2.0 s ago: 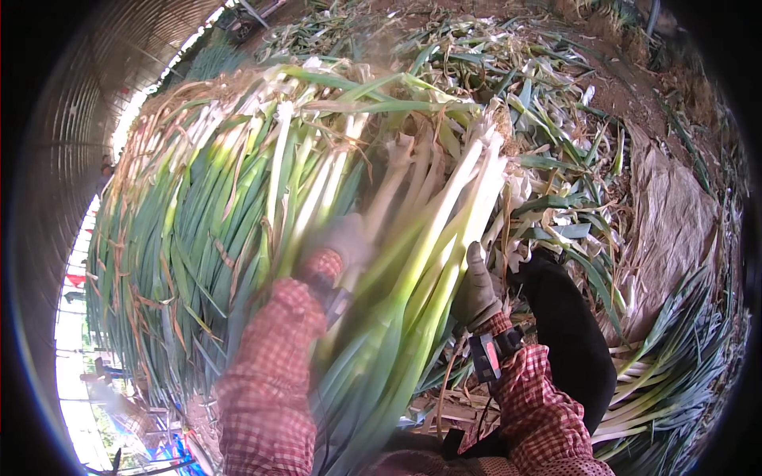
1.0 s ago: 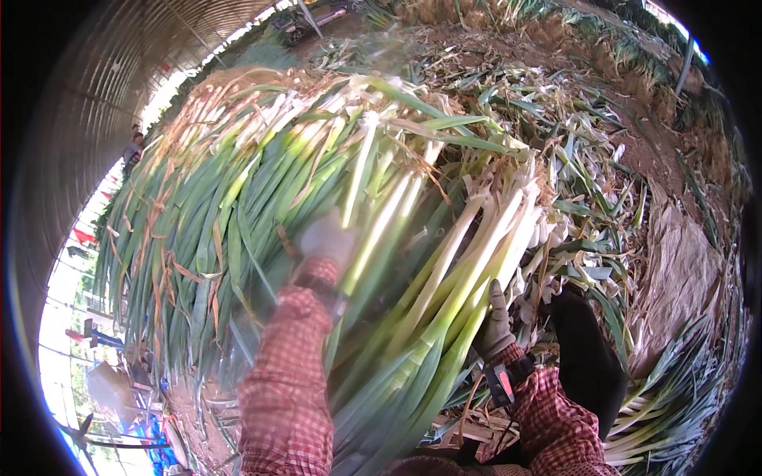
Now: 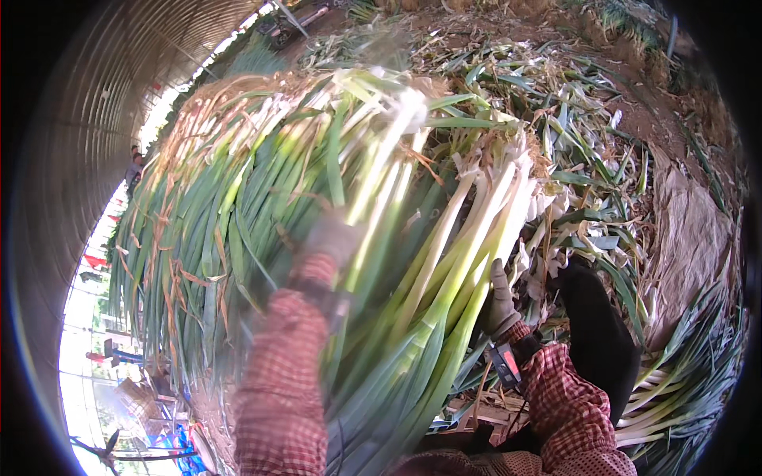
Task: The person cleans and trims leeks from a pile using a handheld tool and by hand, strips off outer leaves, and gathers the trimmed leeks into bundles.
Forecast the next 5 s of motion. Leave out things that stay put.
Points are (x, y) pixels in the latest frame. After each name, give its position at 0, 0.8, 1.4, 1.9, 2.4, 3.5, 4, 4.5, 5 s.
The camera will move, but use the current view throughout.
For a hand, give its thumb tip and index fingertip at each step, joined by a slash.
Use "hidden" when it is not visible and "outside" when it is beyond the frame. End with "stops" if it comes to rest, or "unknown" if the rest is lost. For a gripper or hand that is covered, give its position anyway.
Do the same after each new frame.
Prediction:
bunch of leeks: (441, 303) (439, 295) (431, 284) outside outside (357, 408) (421, 437) (459, 439) (454, 447)
left hand: (361, 226)/(351, 221) (418, 269)/(400, 240) (425, 253)/(406, 252) unknown
right hand: (497, 262)/(467, 260) (498, 264)/(466, 263) (469, 264)/(439, 266) unknown

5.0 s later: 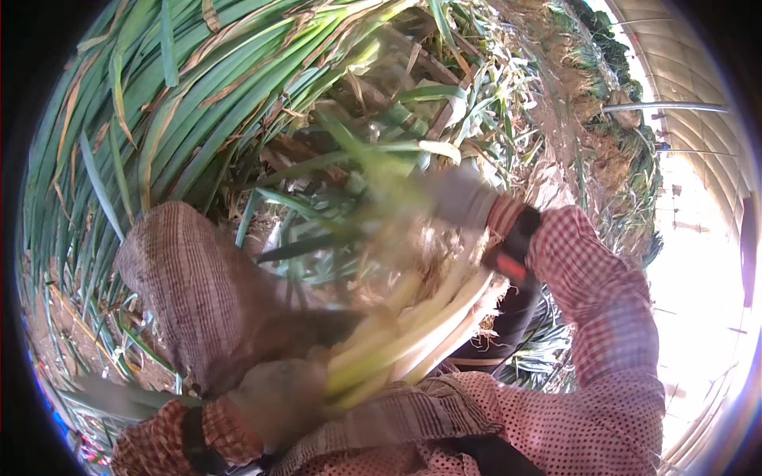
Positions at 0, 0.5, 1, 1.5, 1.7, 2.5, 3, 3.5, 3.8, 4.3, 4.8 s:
bunch of leeks: (391, 345) (395, 340) (400, 350) (389, 344) (388, 339) (317, 318) (204, 306) (212, 296) (274, 310) (290, 301) (320, 324)
left hand: (350, 401)/(316, 373) (348, 409)/(323, 374) (342, 408)/(319, 377) (338, 411)/(320, 364) (340, 409)/(325, 353) (279, 409)/(255, 362) (193, 396)/(184, 354) (160, 390)/(159, 355) (242, 424)/(217, 369) (251, 389)/(234, 350) (295, 399)/(262, 351)
right hand: (419, 214)/(420, 191) (474, 115)/(487, 84) (427, 193)/(423, 187) (442, 250)/(436, 239) (448, 213)/(439, 203) (437, 202)/(435, 191) (309, 259)/(315, 209) (434, 206)/(428, 184) (501, 176)/(501, 181) (441, 204)/(437, 193) (435, 285)/(437, 257)

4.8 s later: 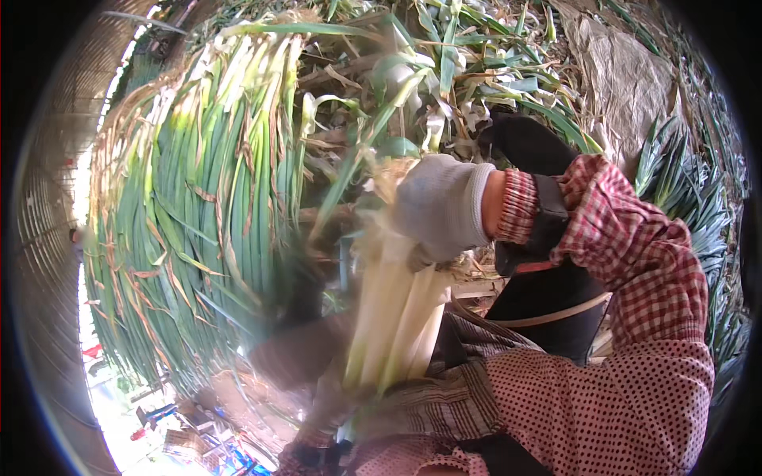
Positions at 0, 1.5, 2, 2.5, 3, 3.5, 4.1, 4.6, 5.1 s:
bunch of leeks: (393, 321) (369, 316) (370, 328) (389, 346) (389, 336) (389, 318) (387, 331) (383, 318) (387, 317)
left hand: (374, 385)/(356, 355) (340, 381)/(346, 355) (350, 370)/(333, 344) (391, 311)/(366, 263) (383, 269)/(355, 246) (374, 276)/(345, 253) (352, 278)/(328, 260) (343, 280)/(322, 261) (359, 285)/(336, 264)
right hand: (421, 259)/(423, 230) (451, 184)/(459, 180) (376, 296)/(398, 250) (399, 311)/(391, 298) (430, 342)/(452, 320) (376, 239)/(372, 223) (386, 273)/(382, 248) (376, 205)/(383, 179) (358, 206)/(375, 203)

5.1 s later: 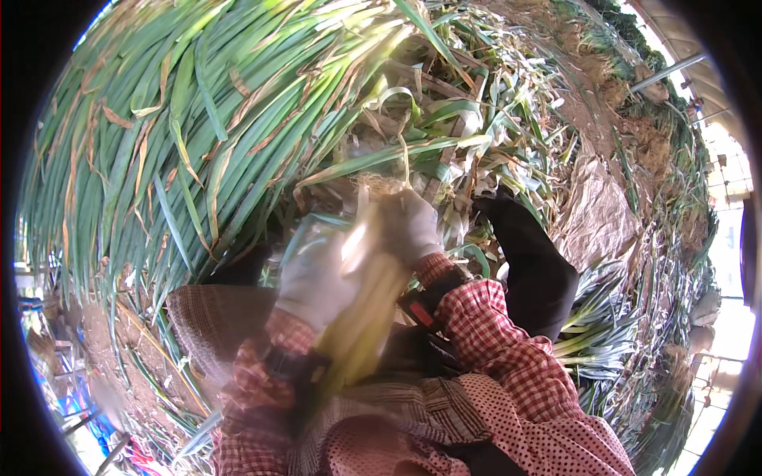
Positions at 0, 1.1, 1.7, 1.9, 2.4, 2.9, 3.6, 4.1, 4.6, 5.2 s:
bunch of leeks: (363, 315) (394, 303) (397, 296) (385, 300) (385, 302) (387, 307) (385, 313) (382, 313) (340, 302) (307, 311)
left hand: (360, 272)/(342, 240) (379, 284)/(366, 246) (394, 279)/(379, 245) (374, 280)/(366, 243) (373, 278)/(380, 236) (386, 280)/(386, 244) (374, 290)/(364, 254) (364, 292)/(359, 254) (309, 279)/(305, 247) (281, 285)/(281, 263)
right hand: (384, 198)/(395, 205) (494, 156)/(501, 162) (494, 167)/(494, 162) (463, 197)/(451, 182) (462, 212)/(440, 196) (412, 200)/(413, 198) (489, 179)/(486, 178) (458, 152)/(460, 159) (478, 179)/(482, 182) (460, 218)/(457, 204)

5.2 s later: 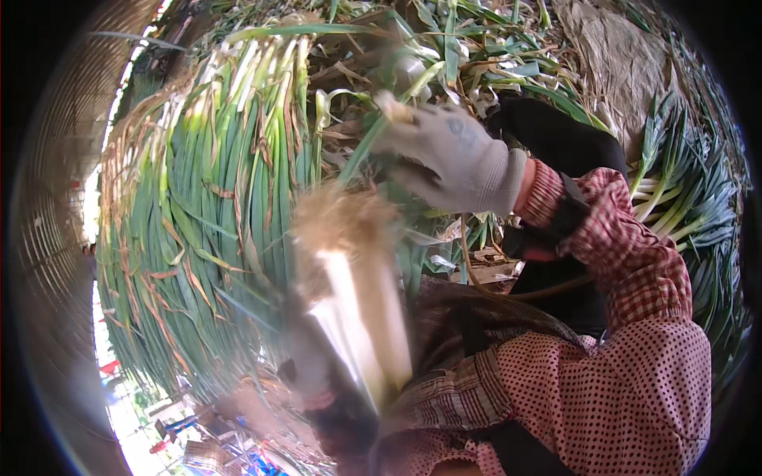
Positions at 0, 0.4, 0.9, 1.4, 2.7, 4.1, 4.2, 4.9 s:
bunch of leeks: (361, 321) (399, 378) (389, 398) (385, 416) (376, 169) (374, 139) stops
left hand: (328, 313)/(322, 296) (354, 394)/(341, 361) outside/(357, 470) (375, 416)/(384, 380) (391, 211)/(420, 206) (331, 92)/(324, 82) (330, 95)/(322, 85) (342, 105)/(338, 97)
right hand: (388, 191)/(390, 175) (345, 330)/(340, 315) (478, 319)/(466, 338) (485, 396)/(450, 354) (496, 196)/(481, 197) (480, 195)/(447, 160) (482, 192)/(446, 159) (463, 205)/(441, 177)

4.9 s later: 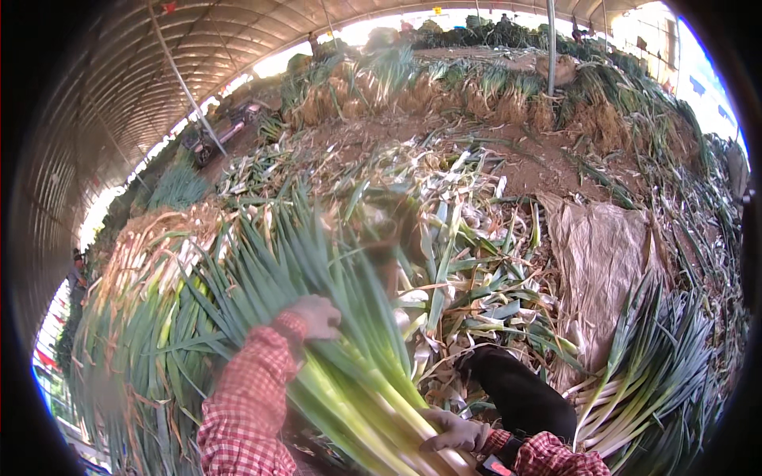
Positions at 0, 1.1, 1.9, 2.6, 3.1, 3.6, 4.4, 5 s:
bunch of leeks: (351, 381) (370, 388) (328, 402) outside (672, 380) (635, 402) (582, 400) (582, 400)
left hand: (334, 335)/(332, 323) (453, 451)/(440, 448) (346, 442)/(372, 428) (490, 466)/(496, 454) (606, 460)/(609, 430) (334, 448)/(330, 433) (334, 446)/(335, 422) (347, 441)/(347, 422)
right hand: (419, 448)/(406, 418) (417, 442)/(411, 402) (415, 437)/(407, 436) outside/(537, 413) (633, 413)/(643, 413) (606, 424)/(608, 422) (419, 383)/(426, 379) (444, 378)/(450, 375)

